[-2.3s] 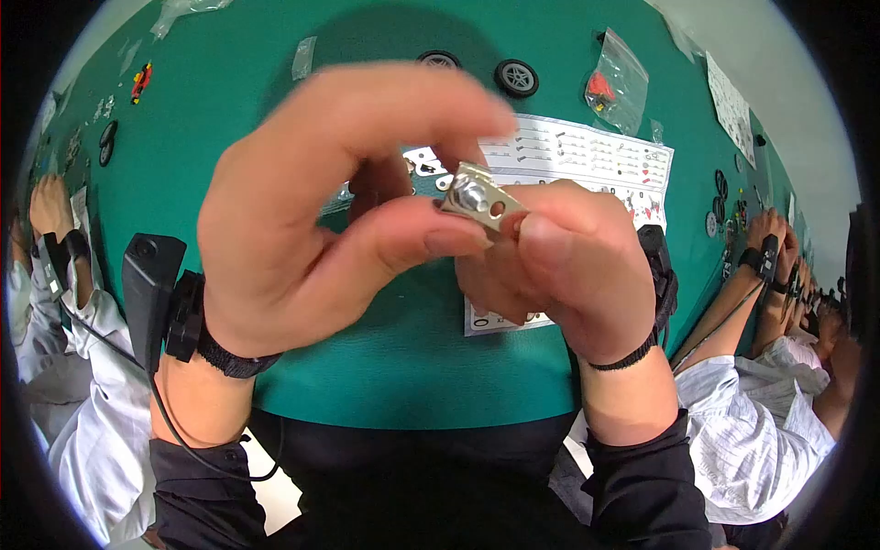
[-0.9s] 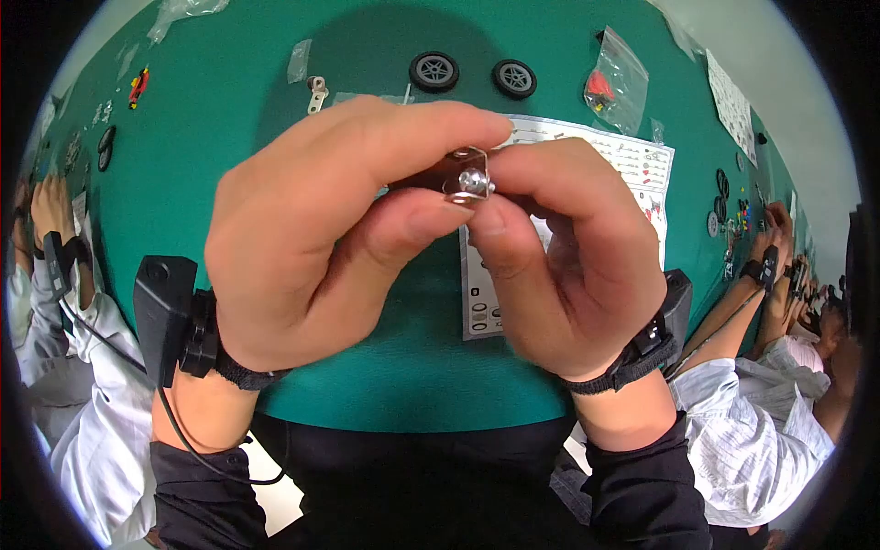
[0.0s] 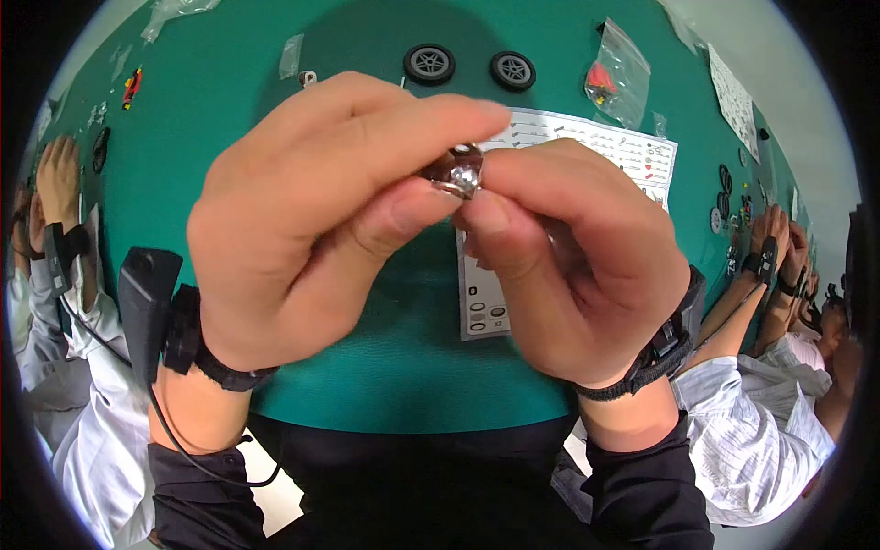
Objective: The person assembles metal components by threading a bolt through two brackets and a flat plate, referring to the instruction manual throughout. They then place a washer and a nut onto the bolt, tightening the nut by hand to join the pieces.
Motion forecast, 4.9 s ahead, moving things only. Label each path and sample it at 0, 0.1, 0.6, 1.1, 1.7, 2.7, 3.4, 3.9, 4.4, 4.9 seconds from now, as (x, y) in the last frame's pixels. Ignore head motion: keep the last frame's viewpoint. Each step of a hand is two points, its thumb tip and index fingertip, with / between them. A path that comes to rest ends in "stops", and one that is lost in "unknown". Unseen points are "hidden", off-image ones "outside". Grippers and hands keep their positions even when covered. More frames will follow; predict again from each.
metal strip with bolted U-bracket: (458, 172) (446, 176) (454, 209) (454, 266) (452, 344) (448, 204) (464, 173) (467, 206) (464, 226) (461, 226)
left hand: (454, 211)/(459, 125) (463, 233)/(456, 135) (462, 282)/(452, 166) (420, 302)/(459, 219) (404, 334)/(454, 297) (452, 278)/(450, 154) (417, 202)/(411, 116) (415, 199)/(378, 79) (426, 210)/(373, 77) (416, 209)/(362, 80)
right hand: (477, 210)/(478, 177) (481, 211)/(486, 174) (473, 230)/(466, 213) (465, 288)/(444, 251) (482, 359)/(459, 357) (484, 245)/(471, 222) (470, 222)/(459, 142) (480, 247)/(491, 165) (471, 274)/(486, 189) (469, 279)/(486, 195)

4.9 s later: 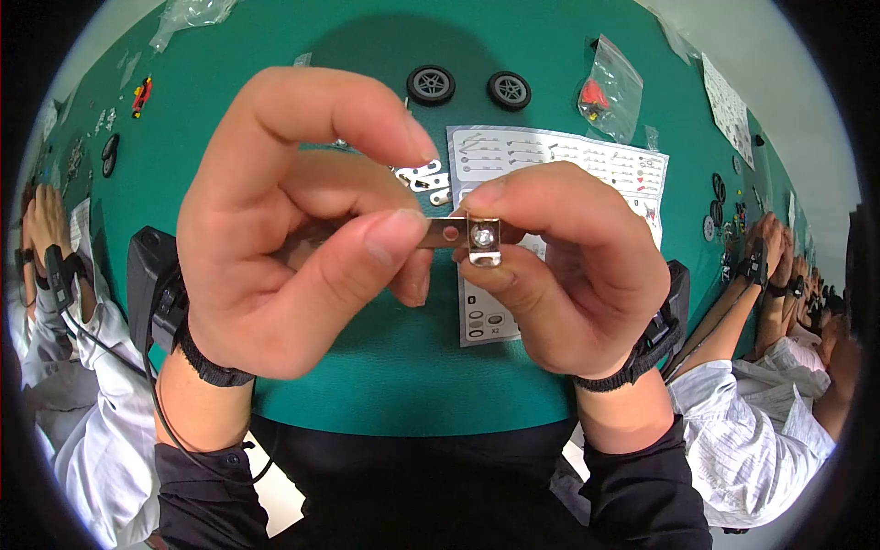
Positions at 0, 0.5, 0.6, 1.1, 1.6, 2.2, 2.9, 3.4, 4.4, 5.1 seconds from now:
metal strip with bolted U-bracket: (458, 234) (394, 108) (401, 113) (412, 124) (454, 173) (471, 190) (375, 128) (371, 126) (384, 125) (383, 131)
printed instruction sheet: (539, 241) (539, 241) (539, 241) (569, 238) (564, 245) (572, 232) (539, 205) (540, 201) (543, 217) (539, 225)
left hand: (420, 218)/(374, 108) (375, 129)/(359, 58) (395, 142)/(373, 69) (405, 153)/(417, 140) (444, 206)/(434, 202) (458, 225)/(439, 216) (382, 173)/(379, 175) (349, 165)/(365, 182) (350, 141)/(375, 180) (343, 144)/(375, 184)
right hand: (465, 281)/(479, 207) (573, 153)/(571, 109) (566, 180)/(558, 118) (583, 169)/(559, 116) (582, 169)/(567, 128) (619, 150)/(601, 111) (622, 160)/(591, 90) (656, 153)/(630, 88) (663, 156)/(642, 87) (658, 156)/(635, 83)

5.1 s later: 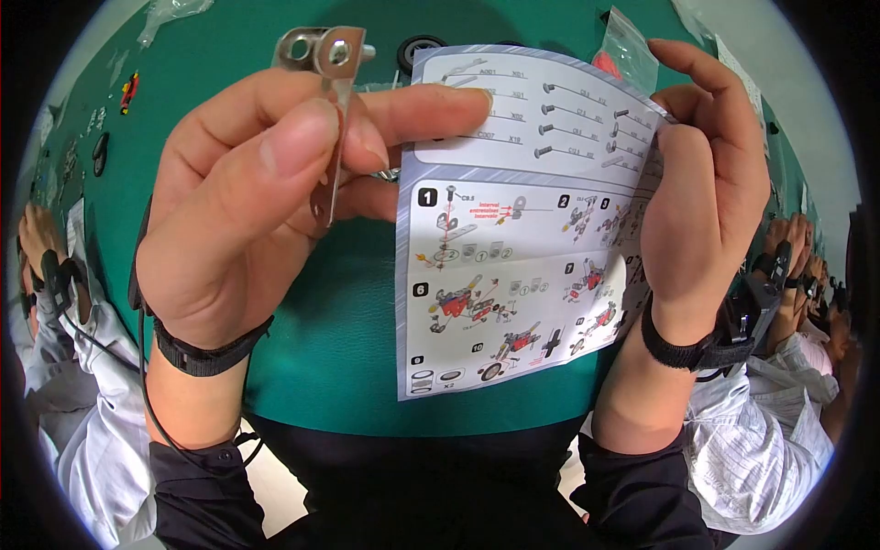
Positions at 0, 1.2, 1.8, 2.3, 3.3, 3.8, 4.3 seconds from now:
metal strip with bolted U-bracket: (337, 99) (355, 111) (356, 103) (348, 83) (409, 89) (440, 150) (420, 192)
printed instruction sheet: (543, 220) (545, 227) (544, 219) (542, 208) (472, 158) stops
left hand: (283, 120)/(333, 166) (301, 130)/(352, 177) (306, 130)/(346, 169) (297, 99)/(352, 139) (374, 100)/(384, 114) (414, 143)/(402, 164) (427, 198)/(418, 184)
right hand: (685, 135)/(656, 50) (683, 140)/(648, 61) (679, 136)/(647, 61) (678, 127)/(644, 54) (553, 119)/(527, 60) (477, 170)/(460, 115) (485, 199)/(476, 163)

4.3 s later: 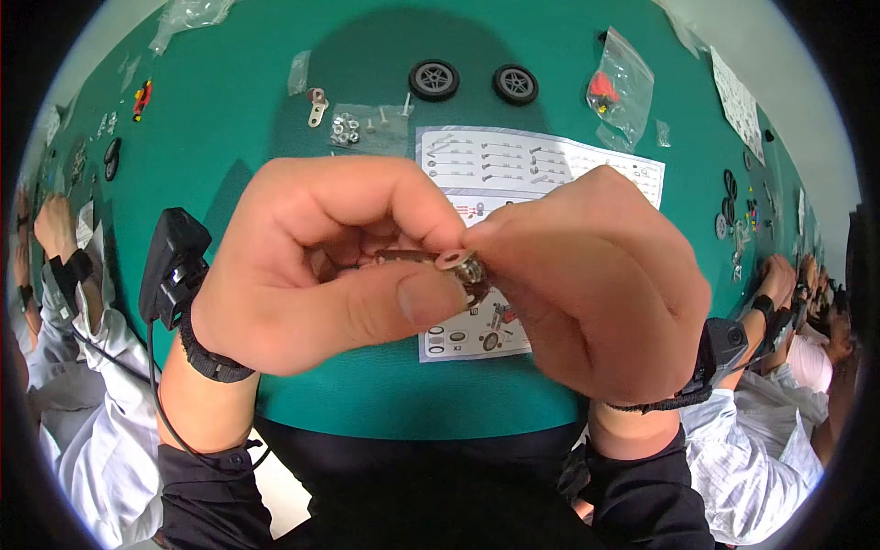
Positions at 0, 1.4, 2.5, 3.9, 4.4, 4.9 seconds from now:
metal strip with bolted U-bracket: (447, 265) (401, 325) (466, 240) (466, 310) (452, 316) (483, 355)
left hand: (461, 294)/(444, 253) (401, 388)/(398, 366) (441, 299)/(432, 269) (461, 347)/(385, 325) (470, 373)/(399, 343) (470, 417)/(413, 377)
right hand: (504, 262)/(501, 239) (475, 343)/(460, 301) (489, 273)/(489, 241) (454, 336)/(474, 306) (475, 350)/(448, 276) (511, 383)/(461, 325)

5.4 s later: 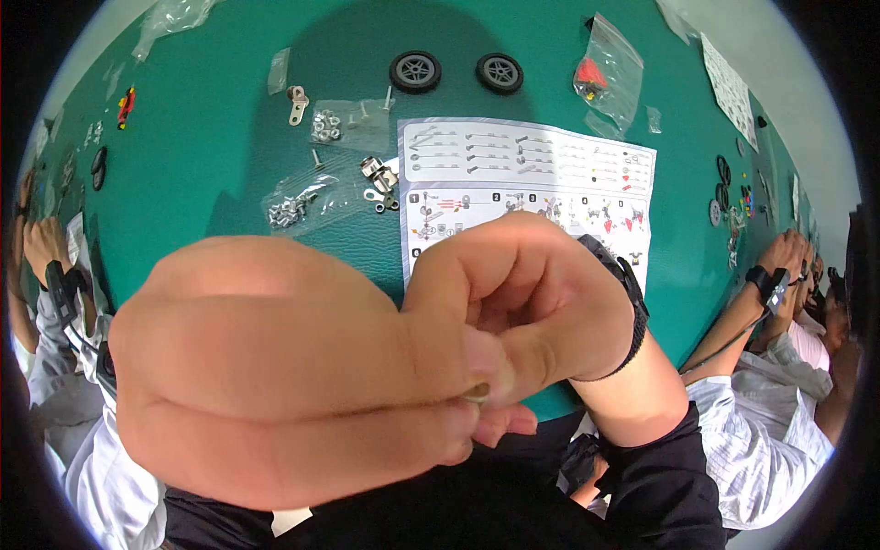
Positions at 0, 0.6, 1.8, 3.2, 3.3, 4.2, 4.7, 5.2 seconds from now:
metal strip with bolted U-bracket: (474, 393) (425, 473) (468, 233) (481, 249) (484, 250) (381, 119) (373, 117) (412, 163)
printed instruction sheet: (523, 206) (523, 206) (523, 206) (523, 206) (523, 206) (523, 206) (563, 256) (608, 239)
left hand: (435, 443)/(414, 438) (474, 489)/(527, 483) (437, 276)/(434, 210) (435, 253)/(418, 215) (435, 260)/(420, 216) (379, 127)/(393, 62) (379, 128)/(393, 78) (433, 172)/(425, 84)
right hand: (490, 408)/(441, 372) (487, 493)/(462, 475) (498, 276)/(472, 247) (486, 281)/(503, 214) (484, 286)/(505, 215) (566, 156)/(540, 89) (606, 150)/(587, 134) (675, 137)/(644, 97)

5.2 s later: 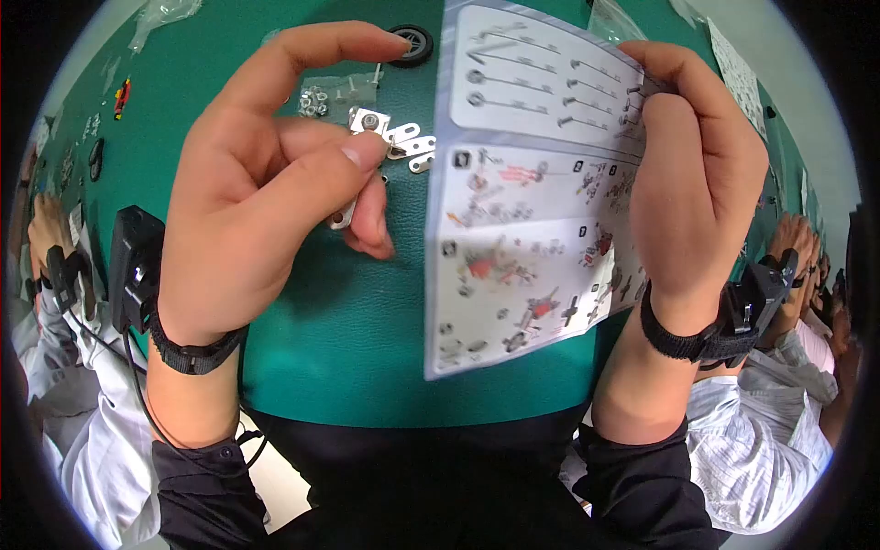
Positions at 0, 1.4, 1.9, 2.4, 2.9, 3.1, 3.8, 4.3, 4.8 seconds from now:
metal strip with bolted U-bracket: (364, 133) (374, 124) (353, 126) (302, 111) (355, 89) (361, 95) (385, 122) (408, 152) (399, 160)
printed instruction sheet: (564, 192) (588, 185) (588, 186) (595, 196) (593, 199) (599, 210) (601, 218) (601, 220) (619, 222)
left hand: (377, 138)/(383, 53) (304, 137)/(356, 100) (281, 173)/(377, 85) (272, 42)/(329, 33) (345, 129)/(372, 90) (347, 135)/(392, 104) (334, 167)/(329, 90) (384, 234)/(356, 119) (396, 246)/(367, 138)
right hand: (671, 101)/(632, 59) (707, 120)/(669, 64) (707, 124)/(667, 64) (712, 125)/(672, 66) (711, 126)/(670, 59) (713, 130)/(671, 67) (706, 132)/(665, 73) stops

